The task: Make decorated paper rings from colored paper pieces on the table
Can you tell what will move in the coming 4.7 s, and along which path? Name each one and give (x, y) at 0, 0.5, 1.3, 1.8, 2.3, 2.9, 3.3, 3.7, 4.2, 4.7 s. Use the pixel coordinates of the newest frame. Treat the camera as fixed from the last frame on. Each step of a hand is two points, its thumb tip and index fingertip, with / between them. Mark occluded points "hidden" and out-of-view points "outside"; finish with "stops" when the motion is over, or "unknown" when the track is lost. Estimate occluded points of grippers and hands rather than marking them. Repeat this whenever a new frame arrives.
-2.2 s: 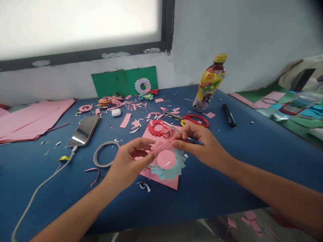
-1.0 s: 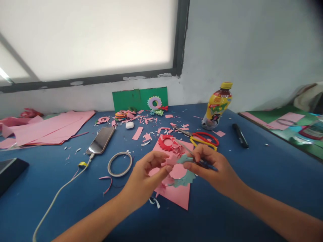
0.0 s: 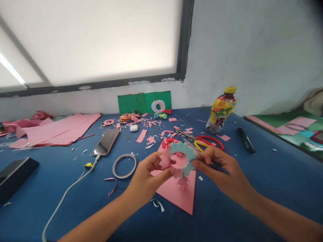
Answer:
pink and teal paper ring: (178, 160) (176, 155) (175, 157) (172, 166) (174, 166) (175, 164) (175, 166) (170, 174) (176, 161) (155, 141)
thin blue-handled craft tool: (202, 155) (206, 160) (205, 161) (199, 163) (203, 165) (206, 164) (203, 166) (196, 166) (204, 162) (192, 159)
left hand: (176, 167)/(173, 163) (175, 166)/(161, 173) (171, 161)/(169, 163) (161, 154)/(161, 158) (161, 154)/(165, 156) (161, 155)/(162, 155) (162, 156)/(164, 164) (157, 149)/(165, 151) (168, 163)/(169, 157) (149, 147)/(150, 141)
right hand: (193, 161)/(211, 168) (191, 160)/(207, 164) (192, 163)/(207, 166) (190, 170)/(204, 172) (190, 168)/(205, 170) (192, 166)/(207, 169) (189, 169)/(204, 172) (188, 175)/(202, 176) (191, 165)/(206, 169) (187, 168)/(185, 164)

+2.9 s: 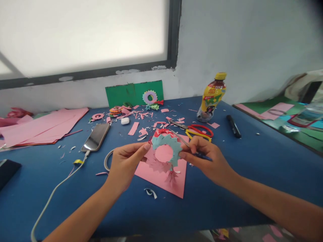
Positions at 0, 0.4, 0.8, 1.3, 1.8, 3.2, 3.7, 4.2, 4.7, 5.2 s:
pink and teal paper ring: (164, 153) (164, 156) (161, 164) (165, 150) (143, 132) (125, 119) stops
folded pink paper sheet: (164, 176) (164, 176) (164, 176) (164, 176) (164, 176) (166, 164) (165, 155) (165, 155) (164, 162) (168, 158)
thin blue-handled craft tool: (193, 151) (191, 153) (184, 154) (191, 149) (182, 147) (161, 128) (156, 125) (159, 126) (161, 124) (161, 123)
red paper ring: (163, 132) (163, 132) (163, 132) (163, 132) (163, 132) (153, 123) (150, 119) stops
left hand: (150, 146)/(151, 146) (151, 146)/(153, 154) (145, 140)/(154, 141) (157, 153)/(158, 148) (137, 139)/(139, 133) (163, 158)/(158, 145) (218, 214)/(213, 176) (219, 179)/(227, 171) (165, 144)/(161, 132) (155, 130)/(153, 132)
right hand: (181, 154)/(196, 155) (179, 157)/(193, 158) (177, 163)/(191, 163) (180, 153)/(195, 155) (177, 157)/(176, 153) (162, 137)/(157, 131) (158, 129)/(155, 126) (163, 128)/(158, 129) (162, 124)/(158, 122) (183, 136)/(181, 126)

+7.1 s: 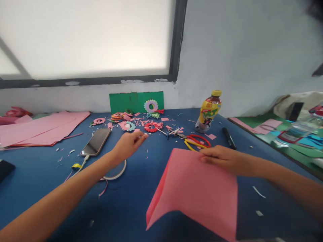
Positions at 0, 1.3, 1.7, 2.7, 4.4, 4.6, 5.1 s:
folded pink paper sheet: (197, 188) (173, 191) (166, 188) (170, 190) (178, 182) stops
red and yellow scissors: (192, 140) (192, 140) (191, 141) (199, 128) (194, 134) (192, 139) (195, 137)
left hand: (146, 136)/(144, 142) (167, 200)/(162, 164) (142, 163)/(147, 144) (159, 176)/(161, 164) unknown
right hand: (199, 159)/(211, 167) (185, 148)/(187, 146) (193, 143)/(196, 141) (203, 133)/(204, 126) (197, 140)/(198, 134) (189, 144)/(192, 139) (186, 142)/(188, 138)

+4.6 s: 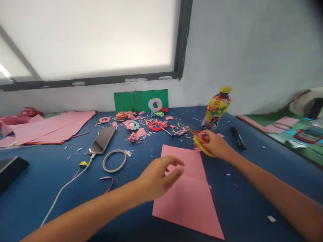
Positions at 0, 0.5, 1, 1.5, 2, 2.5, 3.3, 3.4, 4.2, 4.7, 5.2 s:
folded pink paper sheet: (186, 185) (186, 185) (184, 183) (180, 182) (181, 179) stops
smartphone with charging cable: (102, 140) (102, 140) (102, 140) (102, 140) (102, 140) (102, 140) (99, 134) (90, 131) (89, 144) stops
thin tape roll: (115, 161) (115, 161) (115, 161) (115, 161) (114, 161) (123, 162) stops
small pink paper rectangle: hidden (172, 139) (153, 138) stops
left hand: (185, 169)/(186, 165) (170, 143)/(172, 146) (181, 161)/(178, 147) (152, 163)/(152, 154) (118, 173)/(118, 162) (114, 171)/(116, 160) (103, 136)/(89, 132) (97, 135)/(83, 131) (143, 132)/(133, 127) (142, 134)/(141, 126) (140, 139)/(140, 130)
right hand: (195, 143)/(198, 137) (192, 141)/(194, 137) (206, 138)/(205, 131) (203, 135)/(203, 134) (196, 140)/(193, 139) (199, 141)/(196, 134) (196, 140)/(195, 137) (197, 139)/(195, 136) (211, 138)/(207, 135) (237, 175)/(231, 157) (215, 164)/(210, 150)

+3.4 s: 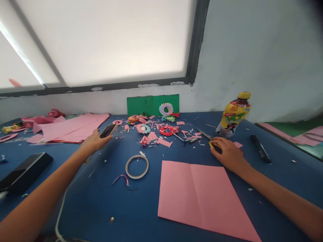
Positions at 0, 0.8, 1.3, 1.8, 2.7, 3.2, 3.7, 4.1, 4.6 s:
smartphone with charging cable: (106, 132) (104, 144) (104, 144) (104, 144) (104, 144) (107, 143) (116, 144) (116, 143) (113, 145)
left hand: (112, 136)/(99, 131) (154, 135)/(145, 130) (153, 137)/(152, 130) (151, 142)/(151, 133) (132, 147)/(131, 140) (111, 149)/(102, 141) (117, 151)/(111, 141) (117, 150)/(110, 141) (137, 122)/(137, 116)
right hand: (212, 146)/(210, 143) (229, 146)/(223, 143) (261, 191)/(253, 169) (233, 175)/(227, 159) (212, 155)/(205, 147) unknown

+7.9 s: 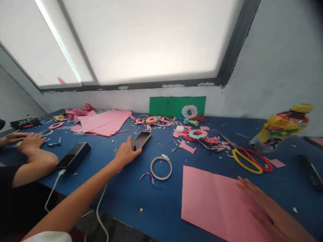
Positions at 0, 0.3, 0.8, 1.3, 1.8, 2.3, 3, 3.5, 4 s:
pink and teal paper ring: (197, 134) (197, 134) (197, 134) (197, 134) (197, 134) (191, 127) (195, 125) (198, 124) (198, 124)
smartphone with charging cable: (140, 141) (126, 133) (126, 144) stops
left hand: (140, 148)/(130, 137) (126, 137)/(116, 133) (144, 158)/(140, 145) (154, 161)/(159, 151) (197, 142)/(198, 134) (191, 127)/(188, 127) (199, 123)/(203, 124) (188, 140)/(193, 134) (138, 222)/(146, 196)
right hand: (248, 207)/(240, 184) (250, 205)/(239, 181) (243, 203)/(242, 182) (287, 212)/(276, 189) (227, 151)/(224, 144) (209, 134)/(207, 133) (220, 134)/(220, 134) outside/(306, 107) outside

